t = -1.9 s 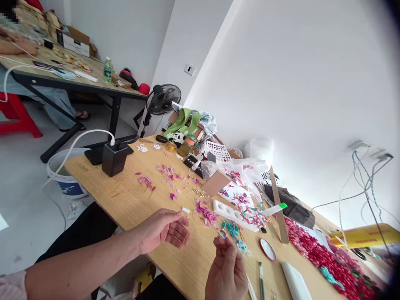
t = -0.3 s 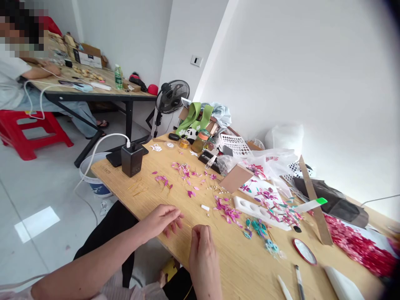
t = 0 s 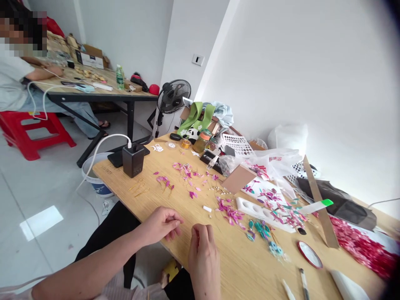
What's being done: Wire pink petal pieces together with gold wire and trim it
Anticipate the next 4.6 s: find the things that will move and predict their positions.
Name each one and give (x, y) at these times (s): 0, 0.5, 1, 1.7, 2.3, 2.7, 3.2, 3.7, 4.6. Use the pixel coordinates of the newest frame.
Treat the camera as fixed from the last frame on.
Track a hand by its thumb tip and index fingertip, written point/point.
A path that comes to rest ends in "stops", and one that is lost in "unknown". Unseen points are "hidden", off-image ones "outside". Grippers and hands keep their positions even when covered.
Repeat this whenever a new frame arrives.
thin gold wire: (186, 226) (182, 221) (188, 222) (186, 223) (180, 223) stops
left hand: (187, 223)/(183, 226) (178, 203)/(180, 211) (187, 223)/(189, 222) (189, 210)/(188, 224) (185, 202)/(188, 224) (184, 203)/(188, 223) stops
right hand: (196, 230)/(191, 235) (195, 230)/(189, 233) (193, 228)/(188, 231) (194, 227)/(186, 229) stops

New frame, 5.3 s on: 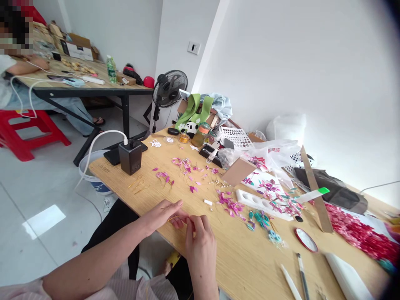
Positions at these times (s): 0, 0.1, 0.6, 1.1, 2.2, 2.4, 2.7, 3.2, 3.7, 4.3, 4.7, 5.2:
thin gold wire: (181, 217) (181, 217) (181, 216) (180, 218) (185, 222) (185, 223) (184, 222) (184, 224) (186, 225) (184, 224) (187, 225) (189, 227)
left hand: (187, 201)/(191, 222) (187, 202)/(191, 223) (187, 202)/(191, 223) (186, 203)/(192, 222) (188, 204)/(193, 221) (188, 209)/(192, 220) (188, 213)/(189, 218) (187, 218)/(184, 216) (188, 219)/(190, 220) (187, 215)/(188, 224) (188, 217)/(189, 226) (189, 219)/(190, 226)

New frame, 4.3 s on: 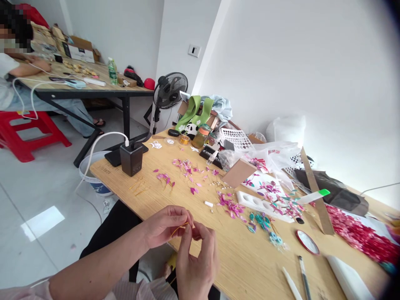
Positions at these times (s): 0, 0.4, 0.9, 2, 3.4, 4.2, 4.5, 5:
left hand: (188, 217)/(190, 226) (189, 219)/(190, 228) (190, 221)/(191, 227) (189, 223)/(187, 228) (188, 213)/(183, 218) (190, 217)/(193, 217) (190, 222)/(194, 221) (189, 216)/(191, 217)
right hand: (189, 228)/(191, 225) (191, 227)/(193, 224) (190, 228)/(192, 225) (189, 229)/(189, 226) (193, 225)/(185, 230) (193, 228)/(182, 237) (193, 229)/(182, 239) (197, 229)/(182, 228)

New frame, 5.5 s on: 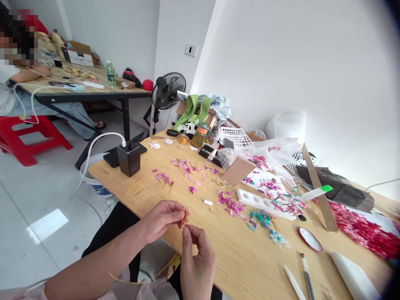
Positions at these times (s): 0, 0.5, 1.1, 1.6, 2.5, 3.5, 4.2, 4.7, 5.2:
thin gold wire: (184, 223) (186, 223) (186, 221) (186, 222) (189, 227) (211, 249) outside outside outside
left hand: (186, 214)/(187, 216) (188, 216)/(188, 220) (189, 224)/(189, 216) (190, 225)/(189, 215) (193, 230)/(193, 220) (217, 250)/(218, 242) outside outside outside
right hand: (185, 231)/(182, 230) (189, 228)/(182, 235) (190, 227)/(183, 237) (189, 227)/(182, 237) (191, 233)/(184, 242) (216, 253)/(209, 267) outside outside outside

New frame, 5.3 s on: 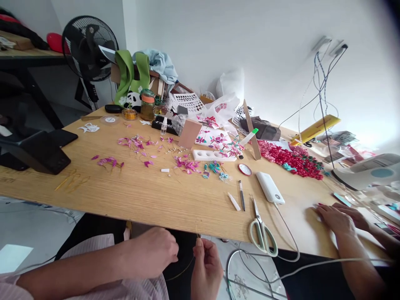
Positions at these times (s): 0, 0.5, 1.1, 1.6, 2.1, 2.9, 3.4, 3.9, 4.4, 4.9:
thin gold wire: (194, 254) (193, 236) (187, 232) (182, 231) (180, 227) (182, 225) (182, 227) (196, 233) (209, 240) (210, 245)
left hand: (174, 258)/(172, 263) (192, 226)/(188, 230) (191, 223)/(184, 226) (188, 222)/(181, 224) (185, 217)/(178, 219) (176, 223)/(181, 228) (177, 231)/(184, 229) (198, 244)/(201, 234) (213, 251)/(206, 247) (225, 257)/(211, 252)
right hand: (200, 240)/(197, 245) (196, 242)/(191, 248) (190, 238)/(185, 245) (183, 237)/(184, 236) (177, 237)/(176, 237) (183, 227)/(184, 226) (184, 226)/(183, 228) unknown

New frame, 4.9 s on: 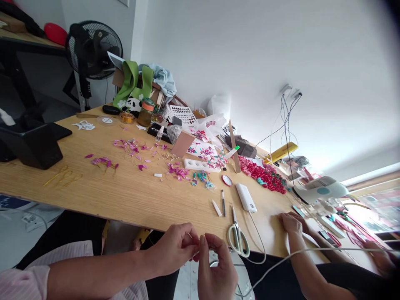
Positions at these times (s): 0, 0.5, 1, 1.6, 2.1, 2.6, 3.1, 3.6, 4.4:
thin gold wire: (198, 240) (204, 247) (203, 246) (206, 244) (198, 245) (196, 241) (197, 239) (195, 244) (194, 238)
left hand: (210, 248)/(197, 247) (206, 254)/(202, 255) (199, 252)/(203, 247) (197, 247)/(211, 245) (203, 239)/(206, 243) (202, 236)/(199, 236) (201, 234)/(198, 236) (201, 243)/(197, 242) (200, 234)/(196, 233)
right hand: (205, 237)/(204, 239) (210, 245)/(209, 243) (211, 248)/(208, 246) (213, 247)/(211, 245) (205, 246)/(202, 245) (199, 243)/(197, 242) (200, 239)/(198, 243) (201, 243)/(198, 247) (202, 239)/(198, 240)

